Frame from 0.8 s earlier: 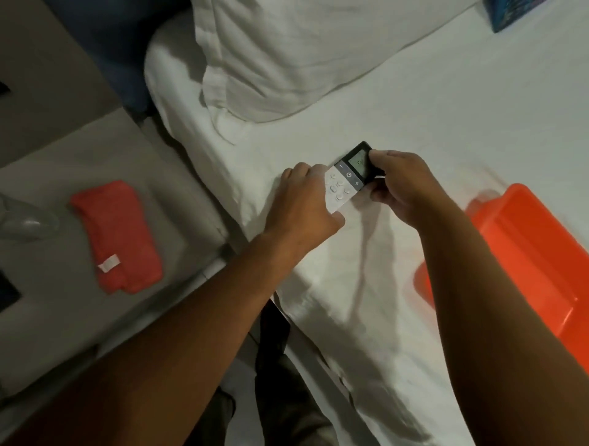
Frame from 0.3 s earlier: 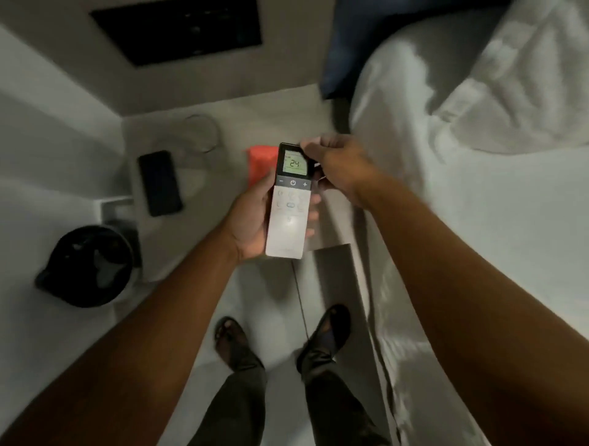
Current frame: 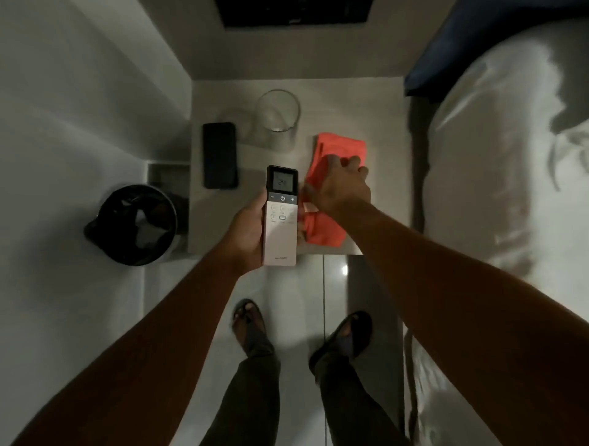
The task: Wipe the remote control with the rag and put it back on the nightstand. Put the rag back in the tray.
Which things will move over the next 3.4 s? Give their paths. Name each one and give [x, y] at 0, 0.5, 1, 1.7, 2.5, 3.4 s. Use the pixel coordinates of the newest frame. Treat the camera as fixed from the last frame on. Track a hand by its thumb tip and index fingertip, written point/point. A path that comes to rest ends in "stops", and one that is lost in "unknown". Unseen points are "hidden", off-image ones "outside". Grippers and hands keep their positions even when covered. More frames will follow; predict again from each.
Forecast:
white and black remote control: [281, 215] hidden hidden [341, 173] [342, 146] [356, 152]
orange-red rag: [333, 189] [316, 224] [336, 201] [364, 213] [374, 200] [418, 154]
left hand: [268, 189]/[297, 204] [307, 203]/[328, 213] [327, 188]/[349, 199] [359, 169]/[348, 184] [359, 148]/[323, 138] [415, 190]/[408, 167]
right hand: [310, 188]/[328, 169] [303, 215]/[309, 191] [330, 168]/[329, 152] [372, 180]/[351, 186] [367, 180]/[373, 180] [441, 124]/[439, 114]

